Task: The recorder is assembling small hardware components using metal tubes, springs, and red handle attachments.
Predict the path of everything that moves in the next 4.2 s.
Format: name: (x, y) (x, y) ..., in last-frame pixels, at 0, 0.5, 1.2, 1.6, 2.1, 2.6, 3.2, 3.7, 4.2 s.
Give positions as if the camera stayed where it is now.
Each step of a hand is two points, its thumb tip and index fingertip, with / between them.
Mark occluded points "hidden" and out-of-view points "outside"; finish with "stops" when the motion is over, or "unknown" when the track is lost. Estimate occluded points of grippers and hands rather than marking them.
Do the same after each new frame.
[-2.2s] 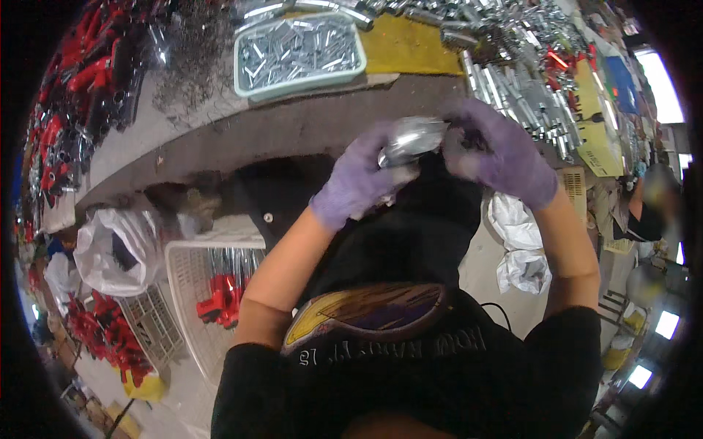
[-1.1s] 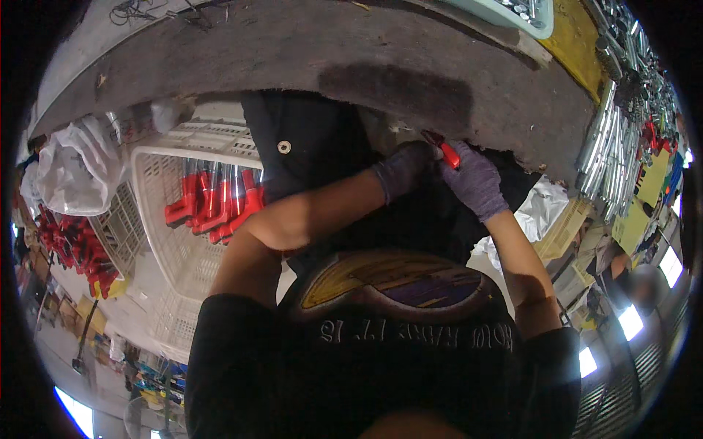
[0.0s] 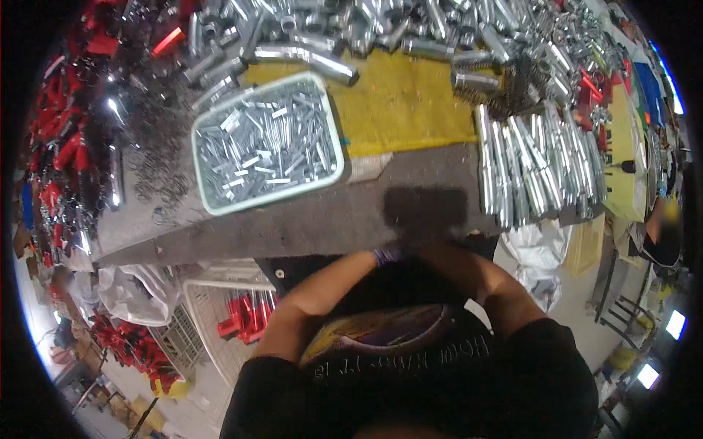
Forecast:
assembled red-handled nail gun: hidden hidden (370, 236) (285, 285) (247, 299) (240, 314) stops
slim steel inner tube: hidden hidden hidden hidden hidden hidden (469, 182) (276, 290) (238, 306)
left hand: (454, 250)/(464, 230) (440, 217)/(455, 204) (254, 242)/(268, 233) (242, 306)/(244, 301) (256, 314)/(242, 305) (243, 301)/(232, 292) (370, 267)/(345, 224) (264, 301)/(280, 269) (230, 317)/(236, 285)

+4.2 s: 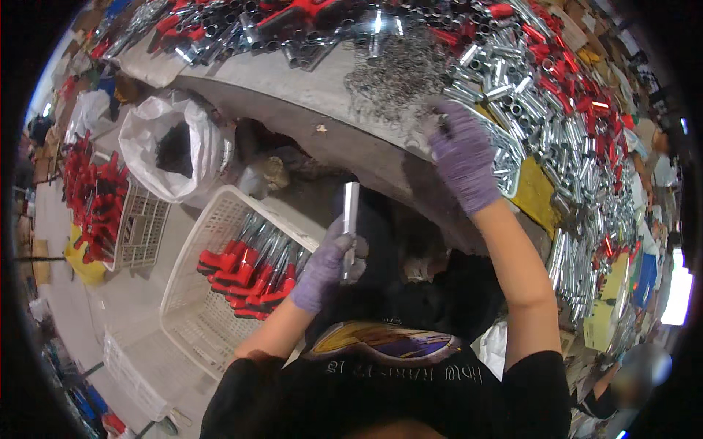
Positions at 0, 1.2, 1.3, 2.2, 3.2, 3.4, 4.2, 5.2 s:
slim steel inner tube: (349, 228) (304, 181) (304, 183) (404, 228) (457, 295) (456, 288) (435, 263) (435, 288)
chrome outer barrel: hidden (283, 55) (292, 50) (493, 179) (479, 278) (476, 279) (463, 244) (464, 281)
left hand: (347, 230)/(352, 213) (287, 188)/(309, 178) (290, 189)/(308, 181) (381, 228)/(395, 223) (462, 273)/(469, 276) (471, 292)/(468, 272) (455, 266)/(455, 247) (447, 302)/(450, 267)
right hand: (427, 125)/(428, 107) (313, 91)/(310, 76) (319, 63)/(309, 52) (514, 118)/(513, 110) (488, 237)/(490, 230) (482, 243)/(484, 238) (502, 192)/(503, 179) (464, 288)/(469, 266)

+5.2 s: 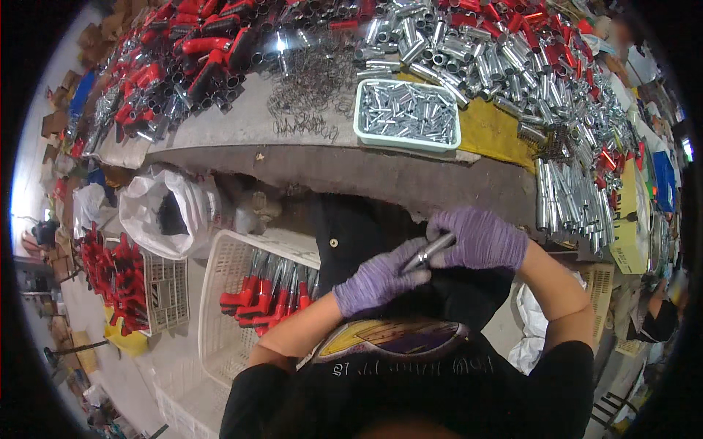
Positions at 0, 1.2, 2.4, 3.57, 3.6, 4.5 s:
chrome outer barrel: (432, 250) (407, 279) (449, 188) (450, 185) (454, 185) (481, 161)
left hand: (427, 276)/(424, 240) (406, 263)/(409, 259) (432, 162)/(421, 163) (437, 169)/(428, 157) (440, 173)/(433, 158) (470, 181)/(466, 150)
right hand: (438, 257)/(438, 233) (394, 248)/(403, 243) (462, 211)/(462, 186) (461, 203)/(465, 174) (463, 203)/(468, 173) (596, 154)/(603, 156)

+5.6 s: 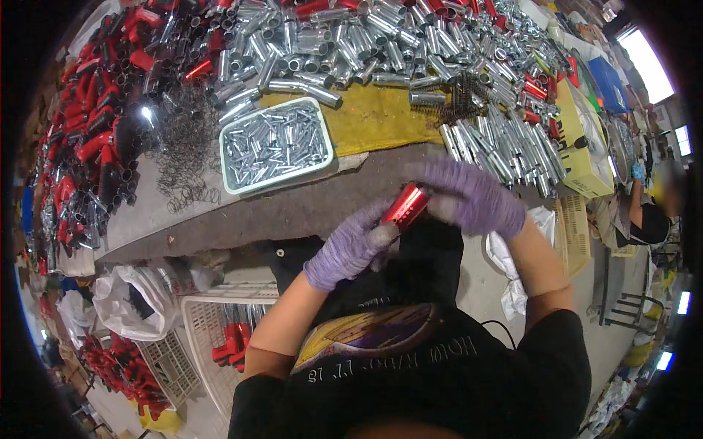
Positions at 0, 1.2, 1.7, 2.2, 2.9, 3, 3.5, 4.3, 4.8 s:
chrome outer barrel: (383, 230) (256, 191) (231, 115) (236, 127) (231, 197) (243, 198) (236, 204) (315, 193) (324, 199)
red metal sleeve: (406, 207) (256, 159) (211, 85) (245, 88) (235, 164) (254, 169) (244, 177) (355, 178) (365, 192)
dark coil spring: hidden (354, 107) (288, 94) (269, 107) (241, 129) (266, 126) (253, 146) (396, 161) hidden
red and black pistol-grip handle: hidden (120, 137) (120, 137) (120, 137) (120, 137) (122, 132) (158, 52) (456, 164) (429, 188)
left hand: (399, 230)/(403, 217) (282, 183)/(257, 156) (249, 100)/(231, 91) (265, 124)/(236, 89) (247, 198)/(225, 175) (258, 205)/(240, 179) (252, 213)/(240, 180) (336, 216)/(322, 178) (345, 221)/(333, 182)
right hand: (426, 207)/(411, 172) (355, 104)/(349, 102) (292, 98)/(293, 94) (241, 8)/(219, 12) (122, 124)/(114, 115) (126, 122)/(110, 120) (165, 75)/(168, 49) (447, 214)/(446, 129) (432, 219)/(423, 167)

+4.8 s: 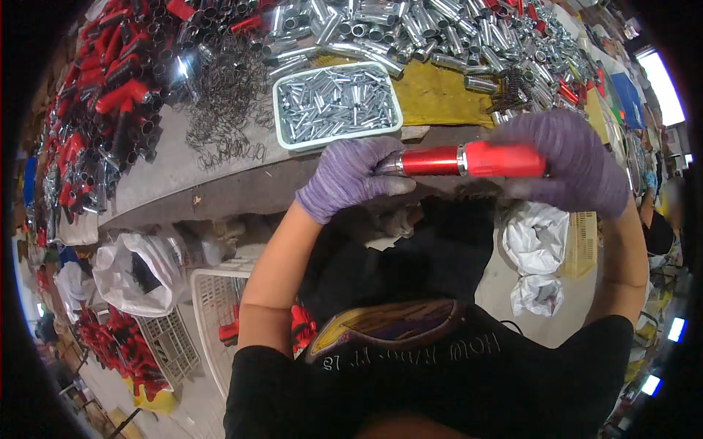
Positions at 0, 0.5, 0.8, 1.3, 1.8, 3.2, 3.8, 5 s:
chrome outer barrel: (387, 165) (393, 165) (380, 177) (378, 174) (375, 175) (385, 191) (380, 179) (381, 173)
red metal sleeve: (431, 161) (434, 158) (420, 171) (415, 165) (410, 166) (417, 195) (408, 184) hidden
red and black pistol-grip handle: (510, 160) (505, 149) (495, 165) (487, 148) (482, 153) (467, 207) (456, 196) (395, 225)
left hand: (409, 189)/(396, 148) (405, 185)/(396, 150) (399, 190)/(390, 154) (389, 187)/(381, 155) (386, 192)/(385, 160) (381, 192)/(390, 171) (394, 199)/(390, 176) (410, 200)/(401, 190)
right hand: (513, 188)/(506, 140) (493, 177)/(491, 133) (487, 194)/(481, 147) (479, 178)/(476, 138) (472, 180)/(466, 146) (474, 224)/(467, 203) (477, 220)/(478, 189) (550, 103)/(547, 91)

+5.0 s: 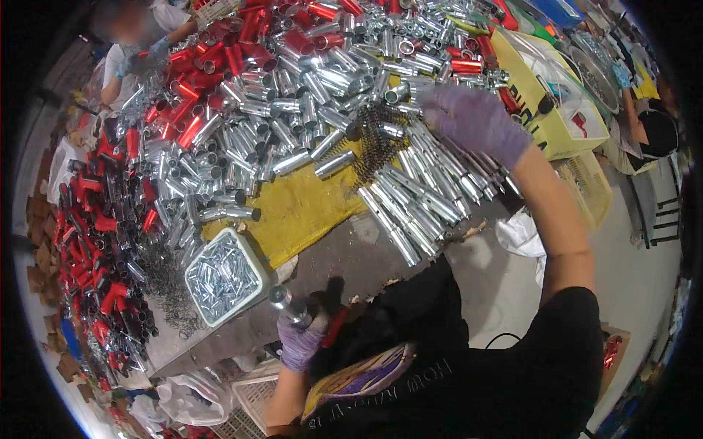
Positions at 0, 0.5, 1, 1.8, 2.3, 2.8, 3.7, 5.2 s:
chrome outer barrel: (289, 305) (292, 316) (295, 314) (323, 276) (314, 289) (312, 295) (335, 290) (352, 297)
red and black pistol-grip handle: (334, 327) (334, 331) (335, 335) (322, 341) (327, 343) (327, 341) hidden hidden
steel nozzle fitting: hidden hidden hidden (298, 266) (310, 261) (304, 268) (338, 281) (365, 288)
steel retaining collar: hidden hidden hidden hidden hidden (426, 42) (328, 289) (340, 313)
left hand: (323, 316)/(315, 308) (328, 319)/(317, 313) (330, 320)/(319, 309) (338, 305)/(334, 295) (334, 318)/(327, 303) (335, 320)/(328, 304) (341, 311)/(342, 283) (358, 316)/(348, 294)
right hand: (431, 117)/(424, 99) (444, 47)/(452, 40) (410, 21)/(409, 17) (312, 250)/(295, 246) (391, 71)/(380, 64) (427, 46)/(425, 37) (338, 296)/(310, 285) (357, 325)/(334, 289)

